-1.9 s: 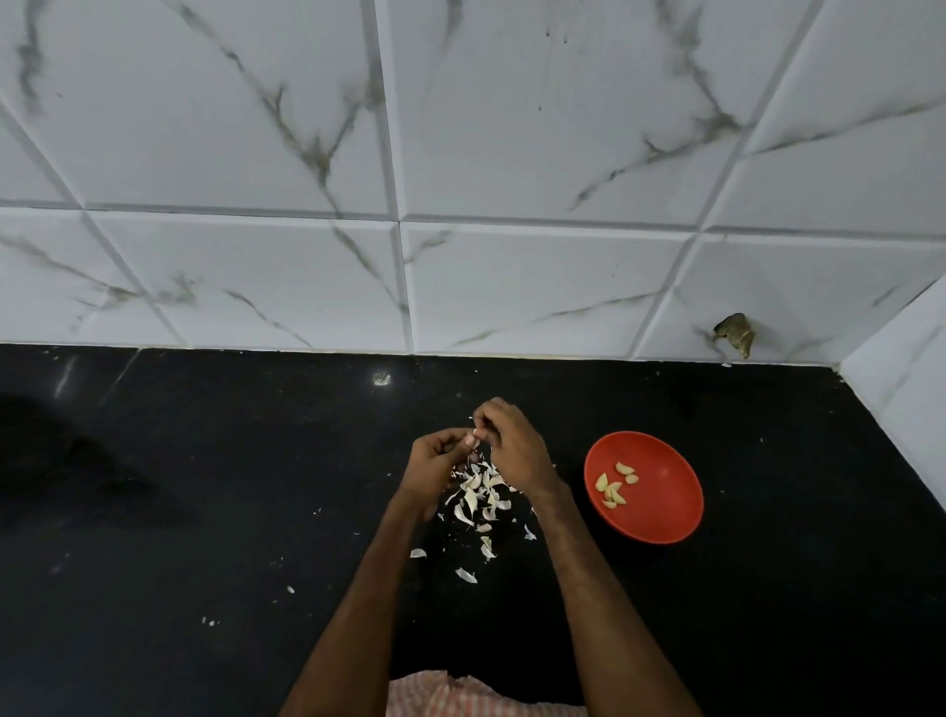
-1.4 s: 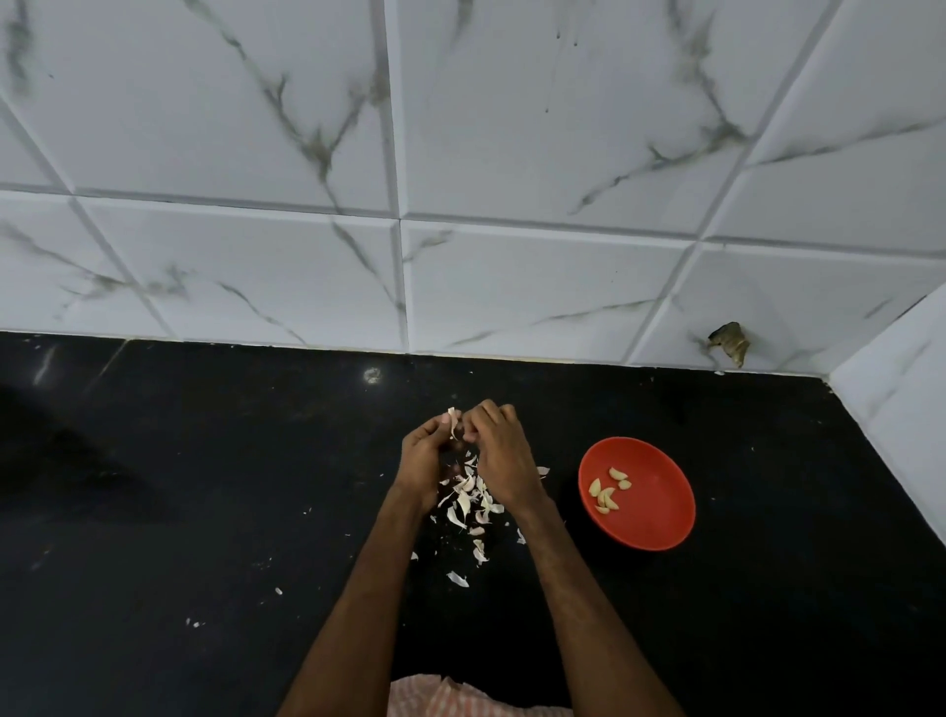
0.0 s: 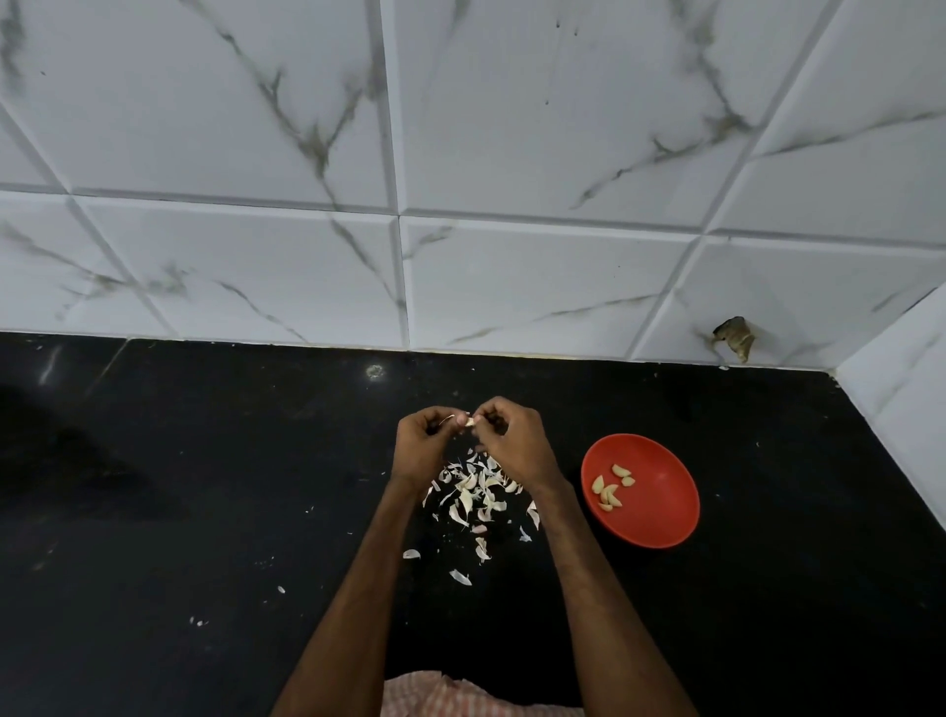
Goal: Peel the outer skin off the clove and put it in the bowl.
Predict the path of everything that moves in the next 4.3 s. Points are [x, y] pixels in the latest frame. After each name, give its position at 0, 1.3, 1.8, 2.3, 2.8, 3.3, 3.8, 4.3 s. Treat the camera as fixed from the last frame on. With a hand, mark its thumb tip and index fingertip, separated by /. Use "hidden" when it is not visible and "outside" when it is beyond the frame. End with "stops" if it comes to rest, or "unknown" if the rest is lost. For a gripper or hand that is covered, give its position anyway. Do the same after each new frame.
garlic clove: [469, 421] [459, 397] [457, 393] [467, 398] [461, 398] [462, 390] [464, 390] [472, 390]
left hand: [463, 422]/[468, 421] [445, 394]/[461, 397] [442, 386]/[462, 390] [458, 403]/[464, 397] [459, 400]/[457, 405] [457, 392]/[462, 390] [463, 399]/[466, 391] [471, 399]/[473, 393]
right hand: [478, 421]/[476, 422] [481, 397]/[474, 403] [484, 393]/[471, 391] [468, 413]/[474, 418] [465, 412]/[468, 419] [465, 394]/[467, 389] [470, 398]/[472, 391] [483, 396]/[480, 395]

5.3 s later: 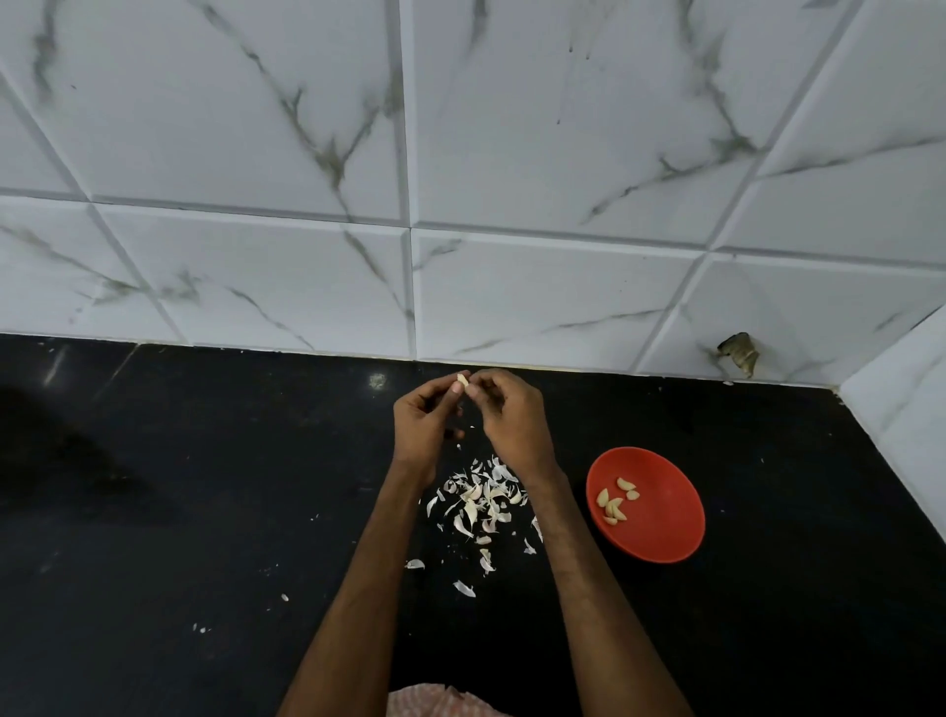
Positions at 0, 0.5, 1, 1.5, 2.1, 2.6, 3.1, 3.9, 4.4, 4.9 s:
garlic clove: [463, 380] [475, 386] [478, 404] [481, 386] [481, 380] [475, 389] [478, 396] [469, 397] [477, 384] [484, 377]
left hand: [460, 390]/[466, 377] [467, 389]/[469, 388] [472, 405]/[473, 404] [466, 388]/[466, 391] [476, 382]/[475, 380] [469, 389]/[469, 390] [473, 397]/[469, 398] [462, 395]/[459, 398] [469, 384]/[473, 391] [479, 387]/[464, 393]
right hand: [473, 385]/[469, 381] [491, 390]/[486, 390] [493, 404]/[486, 406] [486, 392]/[485, 386] [486, 391]/[486, 389] [479, 397]/[484, 395] [480, 407]/[484, 401] [476, 405]/[473, 393] [483, 388]/[484, 382] [488, 385]/[486, 379]

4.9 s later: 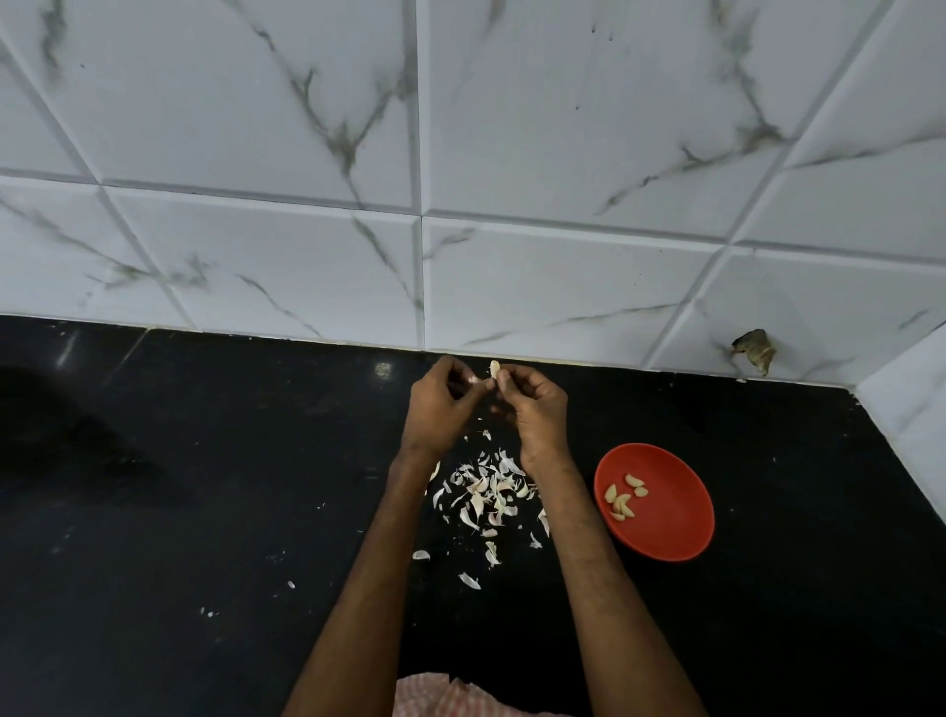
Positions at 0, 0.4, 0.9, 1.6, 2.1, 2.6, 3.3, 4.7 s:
garlic clove: [494, 370] [494, 372] [494, 363] [496, 369] [472, 360] [473, 361] stops
left hand: [489, 380]/[473, 386] [488, 382]/[491, 367] [486, 377]/[494, 365] [492, 381]/[496, 372] [473, 364]/[476, 355] [468, 360]/[469, 363] [474, 364]/[467, 372] [475, 373]/[476, 362]
right hand: [498, 378]/[496, 372] [496, 377]/[487, 375] [497, 367]/[498, 369] [500, 370]/[499, 372] [505, 372]/[515, 358] [476, 375]/[482, 371] [486, 378]/[483, 386] [490, 370]/[491, 373]

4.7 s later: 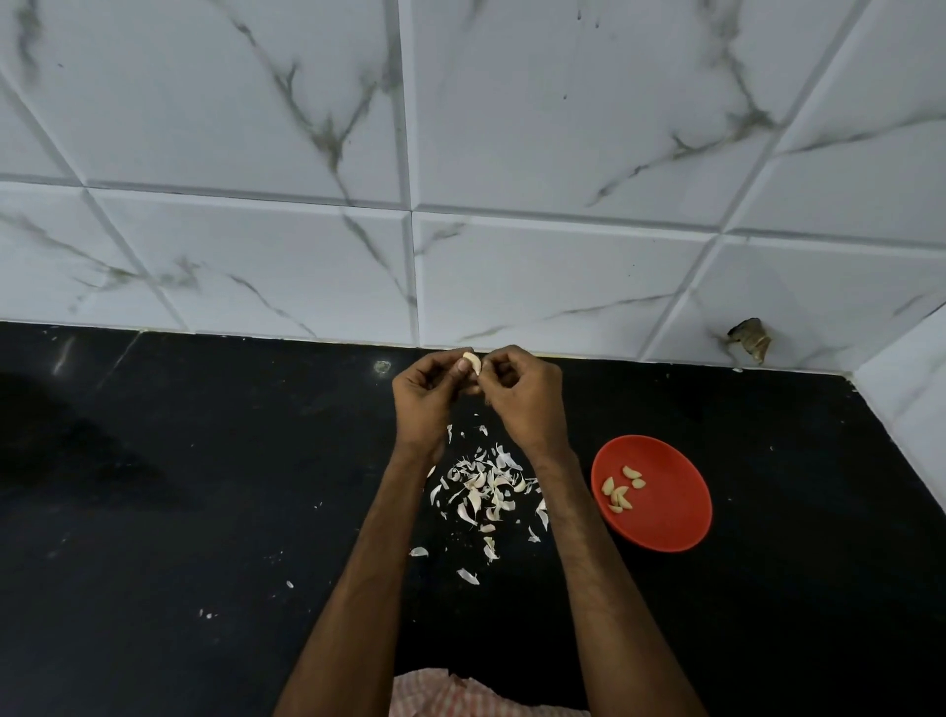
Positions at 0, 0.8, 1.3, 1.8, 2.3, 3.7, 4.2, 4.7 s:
garlic clove: [471, 361] [475, 369] [483, 377] [476, 367] [463, 360] [485, 364] [495, 353] [494, 353]
left hand: [468, 368]/[469, 357] [471, 375]/[476, 369] [483, 383]/[489, 372] [474, 364]/[485, 356] [458, 354]/[471, 349] [482, 349]/[483, 368] [488, 355]/[494, 349] [484, 352]/[493, 348]
right hand: [483, 365]/[484, 368] [480, 377]/[481, 365] [491, 379]/[487, 376] [484, 370]/[479, 368] [480, 372]/[485, 363] [489, 366]/[494, 360] [502, 356]/[507, 356] [489, 359]/[500, 358]

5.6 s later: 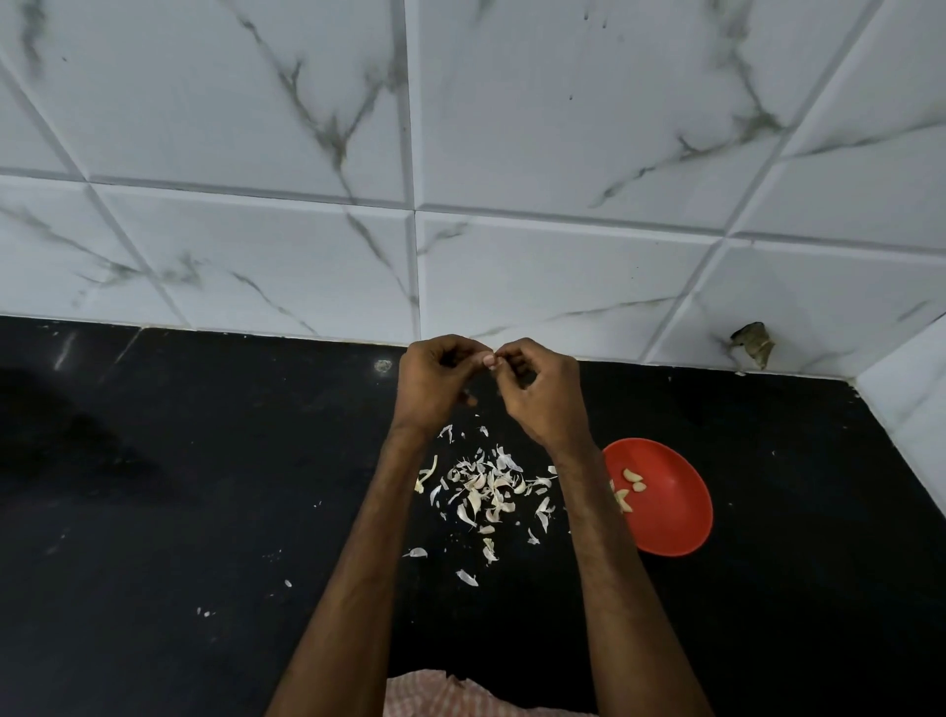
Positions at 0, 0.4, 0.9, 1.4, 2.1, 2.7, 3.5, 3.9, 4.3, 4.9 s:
garlic clove: [491, 358] [492, 358] [490, 351] [485, 349] [496, 346] [496, 353] [497, 358] [501, 351] [497, 341] [479, 343]
left hand: [489, 355]/[489, 356] [492, 354]/[493, 352] [482, 350]/[490, 342] [476, 343]/[489, 345] [485, 347]/[488, 343] [484, 352]/[489, 347] [484, 351]/[493, 348] [489, 352]/[492, 350] [494, 353]/[506, 345] [480, 355]/[483, 346]
right hand: [497, 362]/[496, 359] [494, 363]/[497, 361] [498, 352]/[498, 356] [503, 347]/[497, 344] [501, 351]/[508, 347] [496, 351]/[507, 348] [503, 362]/[508, 357] [516, 352]/[512, 352] [515, 346]/[519, 345] [509, 377]/[505, 371]

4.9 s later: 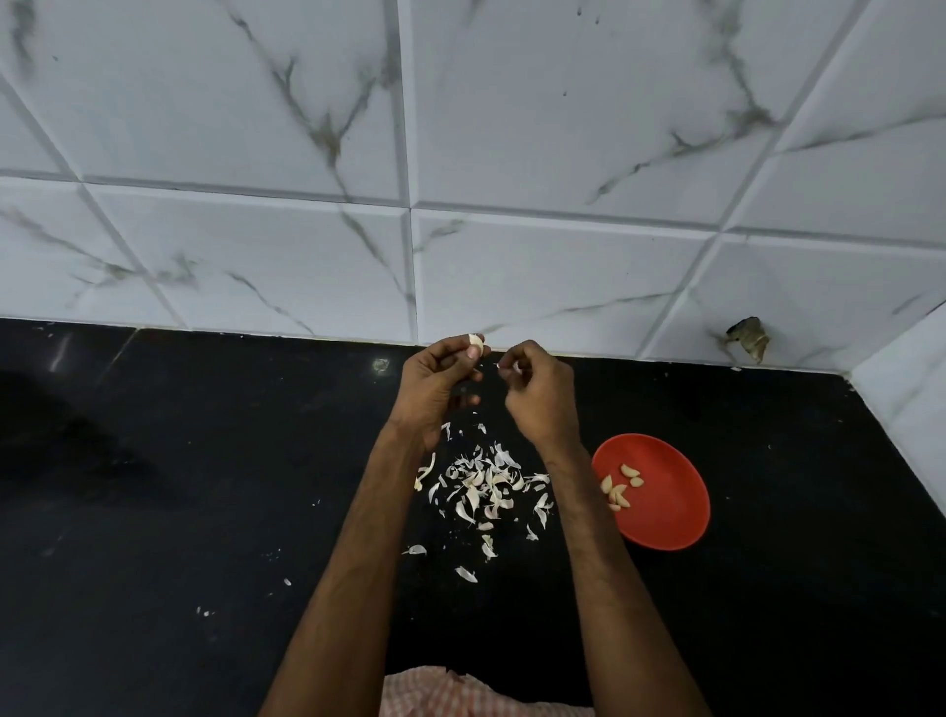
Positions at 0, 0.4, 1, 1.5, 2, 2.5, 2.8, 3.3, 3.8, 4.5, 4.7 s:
garlic clove: [476, 340] [479, 343] [489, 353] [487, 350] [484, 346] [482, 350] [483, 353] [484, 358] [474, 366] [481, 371] [481, 368]
left hand: [477, 352]/[480, 343] [479, 355]/[477, 350] [489, 364]/[487, 365] [482, 360]/[488, 348] [480, 358]/[483, 349] [488, 362]/[486, 351] [487, 367]/[483, 357] [484, 370]/[478, 357] [479, 376]/[469, 362] [484, 379]/[476, 372] [486, 377]/[478, 371]
right hand: [506, 374]/[503, 368] [513, 345]/[505, 341] [487, 359]/[498, 359] [495, 352]/[496, 353] [504, 345]/[499, 345] [494, 355]/[494, 354] [498, 350]/[496, 351] [511, 344]/[514, 339] [512, 422]/[492, 406] [488, 376]/[491, 372] [487, 376]/[492, 370]

